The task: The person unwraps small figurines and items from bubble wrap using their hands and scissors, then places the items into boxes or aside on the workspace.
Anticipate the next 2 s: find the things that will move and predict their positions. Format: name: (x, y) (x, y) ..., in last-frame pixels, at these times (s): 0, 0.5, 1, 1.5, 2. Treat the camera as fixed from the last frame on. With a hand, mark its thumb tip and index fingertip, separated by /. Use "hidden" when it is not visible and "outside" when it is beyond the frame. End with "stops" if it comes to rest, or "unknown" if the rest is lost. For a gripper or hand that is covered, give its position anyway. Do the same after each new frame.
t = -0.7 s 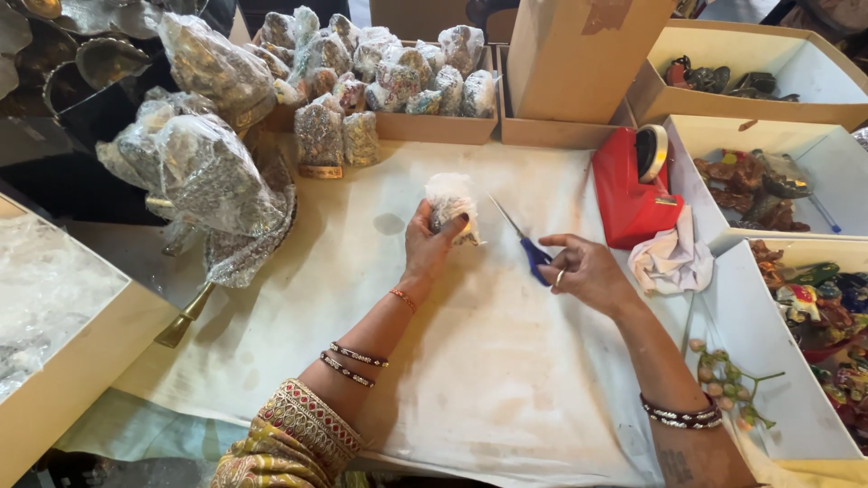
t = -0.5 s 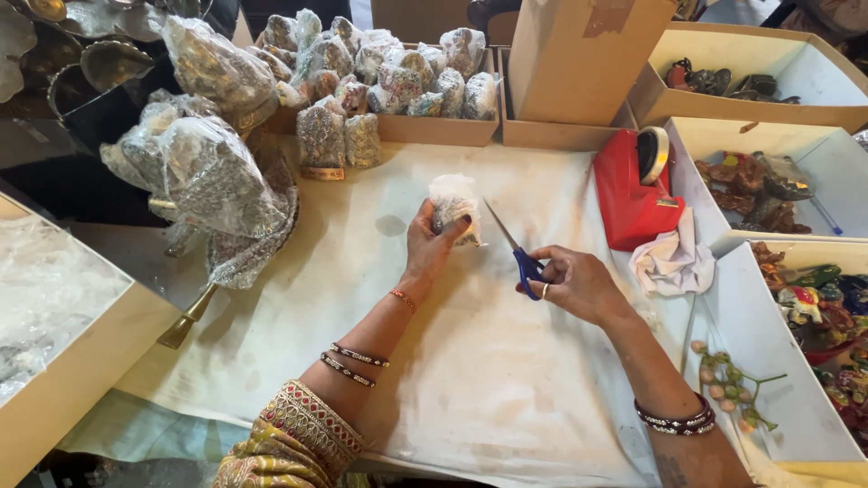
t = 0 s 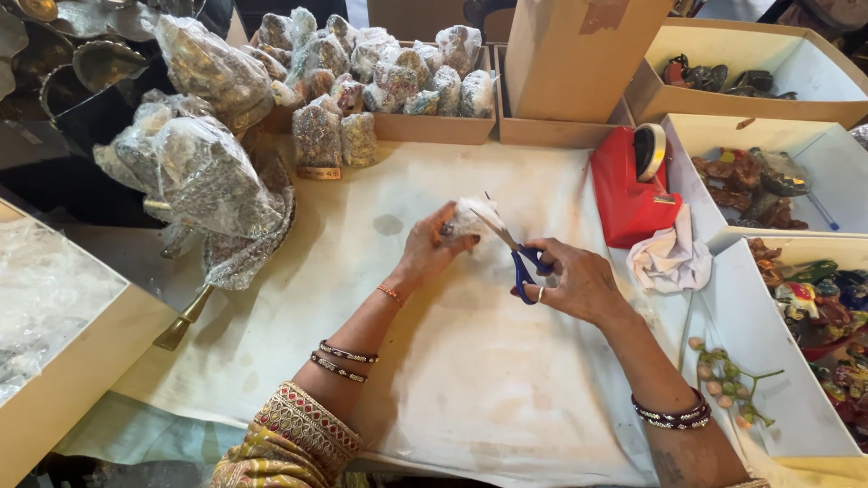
small bubble-wrapped figurine: (468, 220) (477, 227) (473, 224) (484, 230) (511, 248)
blue-handled scissors: (515, 248) (520, 252) (529, 240) (550, 249) (560, 251)
small scrap of bubble wrap: hidden hidden (494, 195) (447, 207) (447, 207)
left hand: (477, 237)/(472, 212) (483, 248)/(475, 215) (484, 242)/(473, 210) (497, 247)/(482, 217) (516, 267)/(506, 236)
right hand: (518, 295)/(530, 249) (533, 286)/(533, 248) (540, 274)/(544, 240) (571, 270)/(578, 254) (574, 254)/(573, 245)

